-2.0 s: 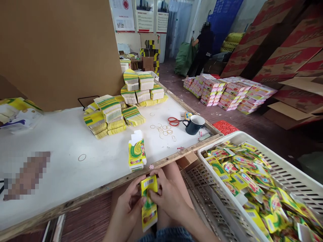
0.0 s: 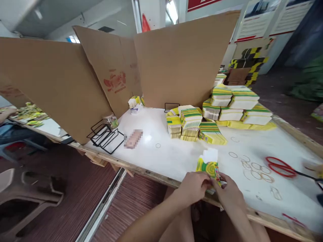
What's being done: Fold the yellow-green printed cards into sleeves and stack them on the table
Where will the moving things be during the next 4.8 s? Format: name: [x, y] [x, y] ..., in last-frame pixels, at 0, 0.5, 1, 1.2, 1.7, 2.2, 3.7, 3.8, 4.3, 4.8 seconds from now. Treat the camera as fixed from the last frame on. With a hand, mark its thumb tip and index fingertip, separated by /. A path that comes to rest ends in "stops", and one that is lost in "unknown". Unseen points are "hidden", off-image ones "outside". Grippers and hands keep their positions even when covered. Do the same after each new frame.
yellow-green printed card: [210, 169] [217, 174] [231, 211] [232, 212] [241, 229] outside hidden hidden hidden hidden
right hand: [214, 177]/[217, 174] [230, 185]/[229, 183] [242, 218]/[235, 211] [239, 219]/[233, 219] [252, 235]/[247, 212] [264, 236]/[245, 216] outside outside [226, 185]/[225, 181] [229, 187]/[228, 184]

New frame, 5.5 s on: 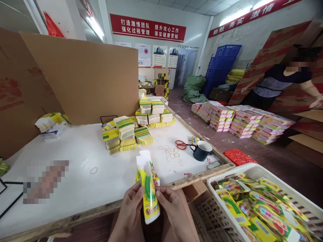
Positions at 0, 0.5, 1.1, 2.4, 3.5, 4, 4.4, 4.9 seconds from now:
yellow-green printed card: [149, 190] [154, 200] [164, 227] [205, 212] hidden hidden hidden hidden
yellow-green printed card: hidden hidden [149, 173] [149, 173] [151, 189] [151, 194] [155, 199] [158, 216]
left hand: [146, 186]/[151, 180] [151, 201]/[144, 180] [158, 228]/[159, 197] [168, 212]/[165, 189] [142, 185]/[147, 178] [148, 187]/[151, 181] [151, 198]/[142, 180] [155, 224]/[152, 194]
right hand: [156, 192]/[153, 192] [161, 203]/[161, 187] [171, 207]/[165, 195] [207, 209]/[202, 204] [161, 190]/[159, 189] [158, 199]/[155, 202] [160, 199]/[160, 188] [164, 205]/[159, 207]

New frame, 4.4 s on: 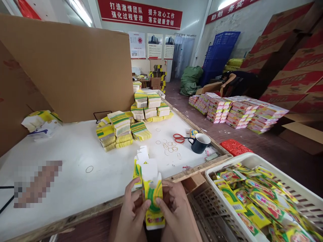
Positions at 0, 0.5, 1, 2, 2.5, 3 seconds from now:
yellow-green printed card: [153, 197] [157, 216] [157, 219] [169, 221] hidden hidden
yellow-green printed card: hidden [146, 170] [146, 170] [146, 170] [146, 169] [152, 199]
left hand: [148, 197]/[139, 178] [153, 225]/[150, 192] [154, 217]/[156, 194] [164, 213]/[162, 189] [146, 187]/[152, 183] [145, 201]/[150, 187]
right hand: [158, 197]/[158, 185] [162, 204]/[157, 205] [164, 208]/[160, 192] [178, 197]/[175, 194] [164, 176]/[162, 177] [162, 197]/[159, 195]

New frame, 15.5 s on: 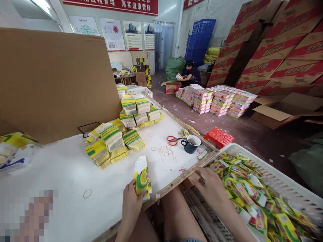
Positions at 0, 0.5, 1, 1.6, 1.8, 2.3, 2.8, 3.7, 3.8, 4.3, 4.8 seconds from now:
yellow-green printed card: [142, 178] [140, 176] [141, 194] [144, 192] [147, 201] [155, 218] [152, 210] [207, 173] hidden hidden hidden
yellow-green printed card: hidden hidden hidden hidden hidden [139, 178] [139, 178] [139, 178] [139, 179] [138, 178] [133, 191]
left hand: [143, 188]/[138, 180] [143, 191]/[140, 186] [134, 199]/[143, 186] [141, 193]/[130, 179] [143, 205]/[138, 184] [150, 217]/[144, 183] [152, 209]/[152, 187] [151, 195]/[148, 178] [148, 200]/[146, 181] [142, 196]/[147, 185] [131, 188]/[135, 180]
right hand: [194, 176]/[192, 170] [150, 185]/[147, 181] [147, 188]/[148, 189] [150, 194]/[151, 180] [153, 197]/[150, 179] [157, 190]/[153, 187] [157, 199]/[153, 187] [197, 169]/[195, 164] [194, 169]/[193, 164] [149, 187]/[145, 179] [146, 180]/[147, 180]

